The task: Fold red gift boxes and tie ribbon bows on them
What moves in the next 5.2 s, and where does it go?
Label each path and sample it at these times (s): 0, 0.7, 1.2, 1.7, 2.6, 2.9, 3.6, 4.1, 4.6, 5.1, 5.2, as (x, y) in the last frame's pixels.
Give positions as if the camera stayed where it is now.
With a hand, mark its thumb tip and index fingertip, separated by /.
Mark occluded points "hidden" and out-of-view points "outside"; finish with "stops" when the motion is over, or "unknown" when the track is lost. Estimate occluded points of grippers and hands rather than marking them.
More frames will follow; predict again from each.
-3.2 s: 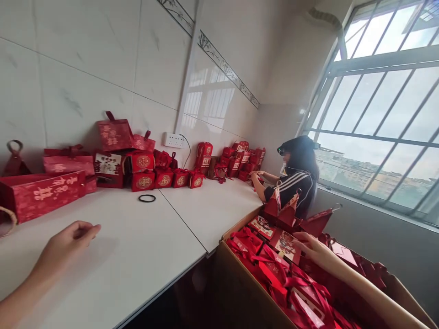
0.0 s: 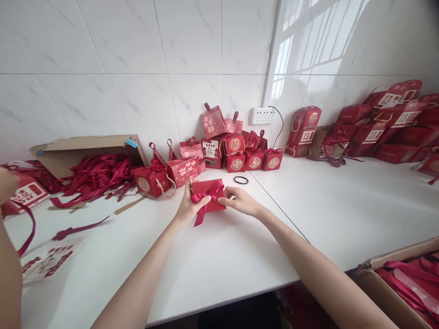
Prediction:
red gift box with ribbon bow and rope handle: (209, 196) (210, 195) (209, 194) (210, 195) (209, 195) (210, 194) (210, 194) (212, 194) (213, 186) stops
left hand: (210, 195)/(200, 183) (213, 194)/(200, 183) (210, 192)/(196, 185) (213, 194)/(198, 184) (194, 184)/(186, 186) (180, 181)/(173, 187) (198, 188)/(194, 198) (202, 190)/(196, 199) (217, 203)/(219, 205) (220, 206)/(220, 208) (219, 206)/(220, 207)
right hand: (217, 199)/(227, 202) (220, 238)/(233, 241) (199, 217)/(200, 230) (208, 225)/(217, 239) (219, 188)/(227, 193) (219, 187)/(228, 192) (221, 187)/(228, 191) (219, 211)/(221, 172) (214, 205)/(227, 172) (214, 211)/(232, 175) (214, 211)/(232, 175)

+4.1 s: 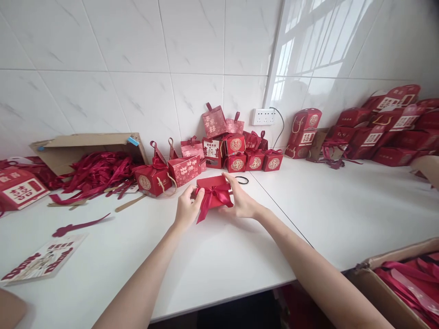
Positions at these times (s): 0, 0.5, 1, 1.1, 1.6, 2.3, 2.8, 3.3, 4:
red gift box with ribbon bow and rope handle: (213, 193) (216, 185) (217, 186) (217, 186) (216, 186) (220, 197) (280, 231) outside hidden
left hand: (204, 189)/(197, 197) (219, 202)/(221, 204) (221, 205)/(222, 206) (221, 205)/(222, 206) (221, 204)/(221, 205) (174, 187)/(173, 192) (189, 187)/(187, 192) (316, 255)/(304, 237) unknown
right hand: (219, 210)/(222, 171) (216, 203)/(229, 172) (216, 209)/(234, 174) (216, 209)/(234, 174) (217, 208)/(233, 174) (232, 184)/(225, 192) (303, 224)/(281, 229) unknown

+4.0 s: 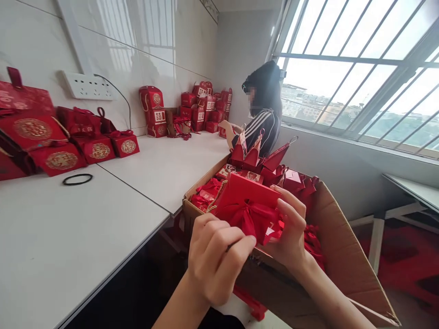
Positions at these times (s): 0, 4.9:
left hand: (246, 238)/(254, 238) (42, 242)/(31, 257)
right hand: (247, 230)/(278, 201) outside

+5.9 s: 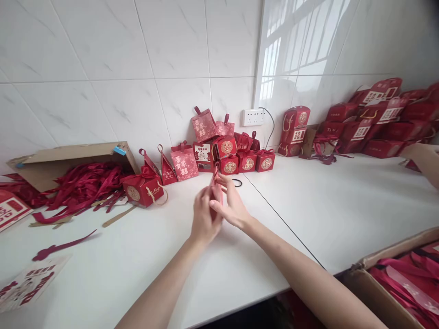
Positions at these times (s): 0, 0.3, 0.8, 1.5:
red floral gift box with pull tab: (216, 195) (221, 204) (212, 217) (211, 218)
left hand: (221, 206)/(212, 191) (213, 202)/(212, 193) (207, 193)/(208, 193) (206, 195)/(212, 190)
right hand: (211, 200)/(216, 179) (226, 185)/(227, 187) (218, 195)/(219, 198) (216, 196)/(215, 195)

